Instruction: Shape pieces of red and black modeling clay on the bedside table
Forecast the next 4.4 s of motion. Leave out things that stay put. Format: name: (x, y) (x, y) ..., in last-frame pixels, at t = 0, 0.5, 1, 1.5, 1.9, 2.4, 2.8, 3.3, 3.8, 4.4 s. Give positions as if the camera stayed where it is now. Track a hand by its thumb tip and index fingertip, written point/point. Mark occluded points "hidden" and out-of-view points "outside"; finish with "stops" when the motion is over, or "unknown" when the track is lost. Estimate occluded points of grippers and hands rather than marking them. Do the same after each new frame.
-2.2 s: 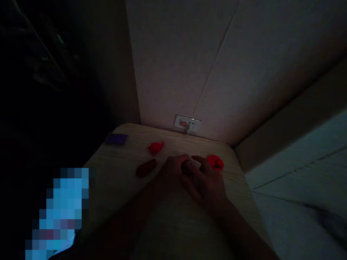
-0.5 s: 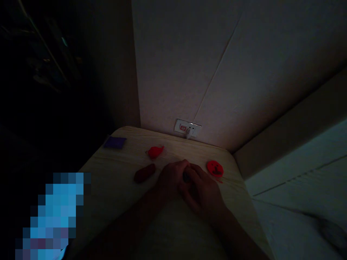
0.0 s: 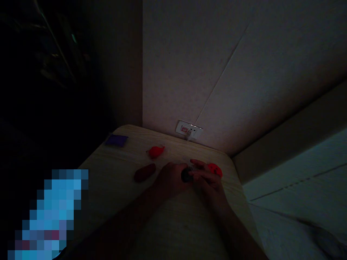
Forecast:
black modeling clay in clear plastic wrapper: (187, 174) (188, 175) (193, 173) (197, 169) (195, 170) (191, 176) (188, 180) (186, 181) (190, 175) (185, 177)
left hand: (192, 179)/(187, 177) (194, 183)/(201, 174) (195, 179)/(194, 171) (195, 175)/(200, 160) (193, 174)/(197, 162) (191, 176)/(193, 177) (188, 174)/(191, 181) (188, 174)/(190, 179) (199, 185)/(195, 180) (188, 182)/(186, 180)
right hand: (195, 175)/(191, 173) (189, 180)/(190, 179) (193, 175)/(190, 175) (203, 173)/(201, 178) (198, 175)/(198, 176) (199, 175)/(200, 174) (198, 177)/(197, 175) (194, 184)/(193, 178) (198, 182)/(195, 174) (188, 186)/(185, 171)

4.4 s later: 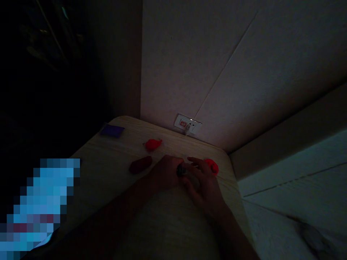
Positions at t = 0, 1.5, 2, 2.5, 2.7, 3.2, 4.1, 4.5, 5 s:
left hand: (184, 176)/(182, 174) (189, 180)/(186, 179) (188, 186)/(192, 183) (190, 182)/(190, 176) (189, 179)/(187, 175) (187, 172)/(185, 170) (188, 175)/(185, 174) (187, 175)/(188, 171) (183, 172)/(183, 172)
right hand: (183, 180)/(182, 164) (186, 177)/(182, 170) (185, 180)/(180, 176) (187, 177)/(186, 167) (186, 176)/(186, 167) (186, 173)/(187, 168) (186, 177)/(185, 168) (185, 177)/(182, 168) (185, 174)/(186, 169)

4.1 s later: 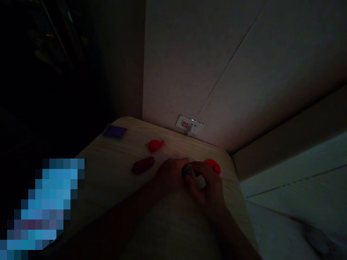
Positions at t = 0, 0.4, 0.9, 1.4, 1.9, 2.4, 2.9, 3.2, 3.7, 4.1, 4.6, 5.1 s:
black modeling clay in clear plastic wrapper: (187, 171) (186, 171) (185, 168) (187, 163) (193, 156) (189, 158) (184, 151) (188, 154) (186, 161) (186, 162) stops
left hand: (190, 176)/(187, 175) (189, 176)/(190, 172) (185, 173)/(186, 173) (196, 173)/(190, 162) (189, 151)/(191, 156) (187, 151)/(188, 157) (180, 146)/(179, 150) (182, 152)/(180, 145) (187, 153)/(184, 157) (189, 154)/(183, 158) (190, 156)/(184, 161) (188, 153)/(184, 160)
right hand: (188, 177)/(187, 169) (188, 178)/(184, 169) (187, 175)/(188, 169) (199, 166)/(199, 169) (194, 166)/(197, 172) (187, 168)/(188, 179) (198, 165)/(194, 165) (199, 164)/(197, 162) (194, 165)/(192, 163) (189, 172)/(189, 163) stops

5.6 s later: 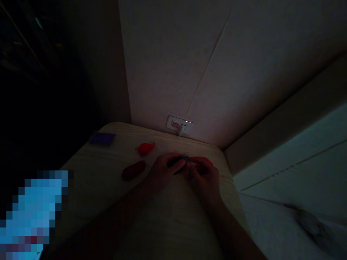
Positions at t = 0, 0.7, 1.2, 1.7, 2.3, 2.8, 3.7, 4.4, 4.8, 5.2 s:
black modeling clay in clear plastic wrapper: (179, 162) (181, 164) (181, 174) (180, 172) (182, 175) (185, 156) (185, 166) (188, 170) stops
left hand: (185, 161)/(185, 159) (187, 168)/(187, 165) (197, 189)/(186, 190) (197, 182)/(184, 186) (194, 193)/(196, 182) (189, 161)/(187, 158) (185, 160)/(189, 167) (183, 161)/(184, 161) (181, 160)/(182, 163) (176, 163)/(179, 165)
right hand: (188, 164)/(189, 160) (190, 163)/(192, 164) (188, 171)/(189, 173) (187, 170)/(188, 170) (182, 177)/(180, 168) (192, 160)/(191, 161) (192, 163)/(191, 166) (194, 163)/(192, 165) (194, 161)/(193, 165) (193, 165)/(191, 168)

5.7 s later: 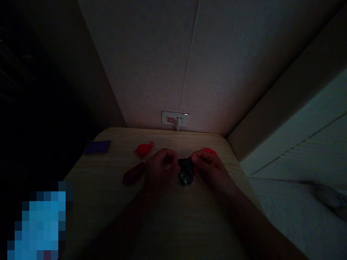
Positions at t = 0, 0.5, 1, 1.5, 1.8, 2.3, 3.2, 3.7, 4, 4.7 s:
black modeling clay in clear plastic wrapper: (185, 170) (187, 167) (186, 167) (185, 171) (187, 168) (182, 157) (184, 163) stops
left hand: (175, 161)/(176, 162) (179, 158)/(179, 160) (179, 155)/(180, 158) (179, 157)/(181, 160) (184, 156)/(184, 155) (192, 161)/(191, 159) (194, 171)/(188, 167) (196, 168)/(192, 167) (192, 167)/(190, 161) (189, 155)/(187, 164)
right hand: (191, 157)/(191, 161) (193, 156)/(193, 161) (188, 161)/(187, 159) (183, 167)/(183, 162) (189, 161)/(190, 156) (195, 156)/(194, 157) (199, 165)/(200, 167) (201, 166)/(200, 165) (195, 158)/(195, 160) (194, 155)/(194, 163)

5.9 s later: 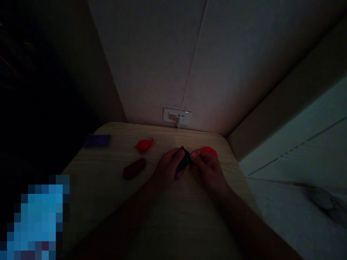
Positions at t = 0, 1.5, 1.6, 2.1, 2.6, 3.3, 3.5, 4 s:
black modeling clay in clear plastic wrapper: (183, 159) (178, 154) (179, 154) (182, 154) (176, 155) (179, 156) (183, 153) (183, 152)
left hand: (186, 149)/(185, 160) (186, 152)/(181, 146) (185, 151)/(182, 149) (181, 146)/(180, 147) (191, 161)/(184, 155) (178, 144)/(181, 151) (177, 151)/(182, 146) (179, 146)/(177, 141)
right hand: (190, 154)/(190, 160) (186, 156)/(186, 163) (187, 156)/(186, 162) (191, 153)/(190, 160) (187, 158)/(189, 161) (191, 153)/(188, 152) (194, 151)/(194, 153) (190, 156)/(190, 164)

